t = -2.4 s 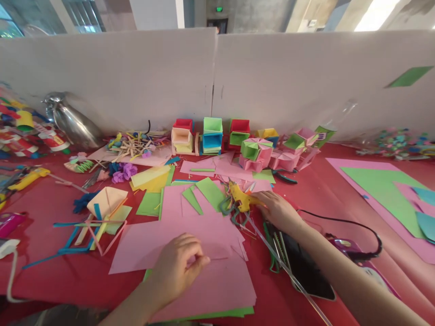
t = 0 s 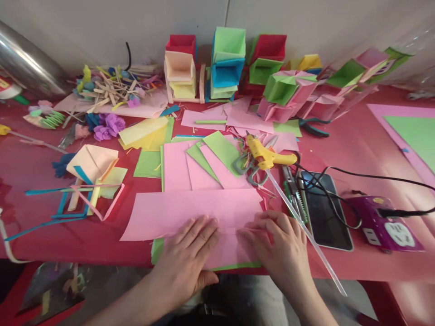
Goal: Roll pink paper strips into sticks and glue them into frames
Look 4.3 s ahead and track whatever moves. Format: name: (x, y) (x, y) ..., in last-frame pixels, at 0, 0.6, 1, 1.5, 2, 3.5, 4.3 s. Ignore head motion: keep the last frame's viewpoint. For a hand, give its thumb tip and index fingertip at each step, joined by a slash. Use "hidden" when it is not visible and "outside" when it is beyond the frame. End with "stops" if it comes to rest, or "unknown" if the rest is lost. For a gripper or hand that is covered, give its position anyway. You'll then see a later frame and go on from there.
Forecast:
left hand: (219, 275)/(223, 232) (220, 285)/(223, 233) (221, 288)/(223, 233) (216, 277)/(213, 226) (144, 229)/(141, 235) (172, 238)/(178, 234) (174, 230)/(171, 235)
right hand: (247, 227)/(252, 227) (256, 224)/(262, 227) (252, 264)/(233, 238) (228, 252)/(217, 229) (222, 247)/(214, 227) (226, 239)/(220, 233) (232, 225)/(237, 229)

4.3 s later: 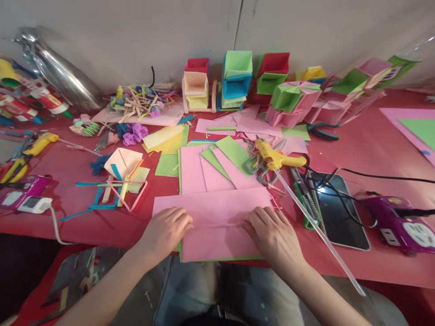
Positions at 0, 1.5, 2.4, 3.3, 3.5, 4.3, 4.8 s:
left hand: (191, 223)/(187, 229) (189, 262)/(187, 224) (185, 229)/(189, 226) (190, 229)/(190, 232) (190, 228)/(188, 232) (224, 263)/(227, 227) (225, 264)/(226, 226)
right hand: (244, 219)/(249, 225) (258, 244)/(251, 220) (240, 232)/(231, 225) (234, 231)/(230, 231) (233, 223)/(239, 228) (243, 216)/(249, 223) (258, 223)/(252, 220)

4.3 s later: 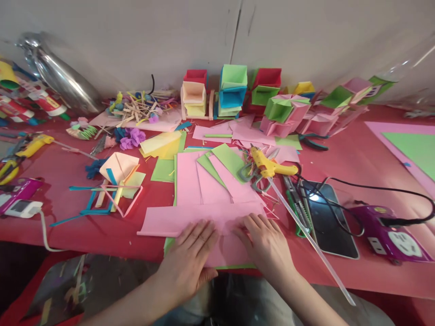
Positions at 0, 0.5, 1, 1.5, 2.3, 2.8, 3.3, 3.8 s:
pink paper strip: (204, 217) (204, 217) (206, 217) (207, 219) (217, 225) stops
left hand: (217, 270)/(221, 233) (219, 271)/(220, 233) (217, 274)/(215, 231) (168, 259)/(169, 231) (167, 241)/(176, 236) (173, 232)/(168, 239) (180, 247)/(202, 236) (179, 256)/(191, 236)
right hand: (237, 223)/(243, 230) (252, 230)/(246, 227) (254, 252)/(244, 229) (247, 241)/(240, 227) (254, 243)/(245, 235) (253, 232)/(256, 235) (243, 246)/(226, 233) (278, 252)/(261, 235)

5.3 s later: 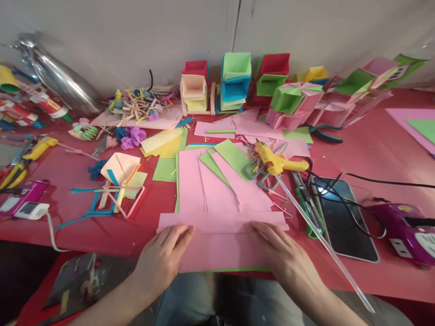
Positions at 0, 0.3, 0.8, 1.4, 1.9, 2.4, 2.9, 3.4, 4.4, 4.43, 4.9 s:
pink paper strip: (222, 223) (221, 223) (223, 221) (221, 219) (223, 219) (223, 221) (224, 220) (222, 216) (239, 146) (238, 143) (243, 153)
left hand: (176, 243)/(194, 228) (170, 240)/(184, 231) (176, 228)/(178, 231) (179, 230)/(192, 225) (193, 238)/(202, 222) (187, 226)/(191, 226) (189, 224)/(193, 225) (185, 216)/(196, 219) (229, 153)/(224, 166) (229, 151)/(225, 164) (240, 160)/(237, 174)
right hand: (266, 245)/(244, 230) (280, 244)/(265, 228) (271, 226)/(266, 224) (257, 232)/(241, 221) (267, 243)/(244, 226) (266, 227)/(257, 223) (266, 229)/(257, 227) (261, 220)/(247, 218) (258, 133)/(252, 137) (258, 132)/(251, 134) (246, 149)/(237, 165)

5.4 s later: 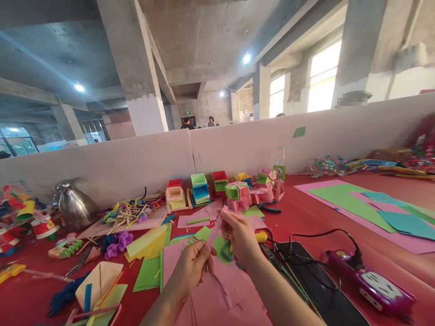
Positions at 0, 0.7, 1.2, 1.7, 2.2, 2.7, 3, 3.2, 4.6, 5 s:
pink paper strip: (215, 233) (217, 220) (222, 212) (232, 212) (201, 206) (220, 212) (212, 222) (229, 223) (176, 286) (196, 242)
left hand: (213, 243)/(215, 256) (213, 242)/(218, 255) (212, 243)/(214, 256) (210, 242)/(212, 253) (204, 237)/(206, 245) (215, 246)/(213, 260) (211, 242)/(215, 254) (216, 249)/(217, 260) (200, 243)/(205, 248) (192, 230)/(190, 229)
right hand: (220, 213)/(216, 214) (211, 223)/(208, 235) (213, 223)/(214, 233) (227, 215)/(227, 224) (226, 212)/(220, 222) (211, 228)/(217, 240) (206, 232)/(215, 247) (229, 210)/(225, 219) (208, 239)/(201, 243) (201, 249)/(203, 258)

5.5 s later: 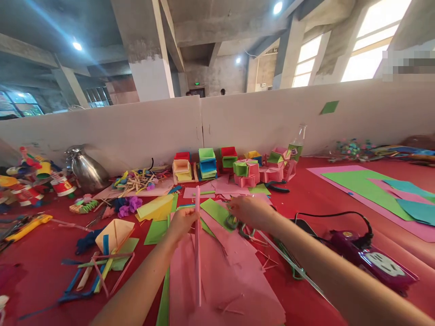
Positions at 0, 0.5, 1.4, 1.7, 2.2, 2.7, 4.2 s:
pink paper strip: (198, 240) (200, 239) (204, 242) (203, 245) (208, 247) (200, 249) (208, 240)
yellow hot glue gun: (245, 211) (236, 209) (225, 207) (225, 209) (218, 210) (236, 197) (237, 200)
left hand: (203, 213)/(201, 219) (201, 213)/(202, 216) (201, 213)/(200, 208) (197, 210)/(198, 206) (205, 216)/(205, 212) (203, 216)/(203, 214) (211, 224)/(213, 212)
right hand: (235, 214)/(232, 216) (257, 216)/(244, 207) (238, 221)/(234, 216) (238, 222)/(234, 215) (233, 220)/(230, 217) (239, 209)/(241, 206) (236, 218)/(242, 225)

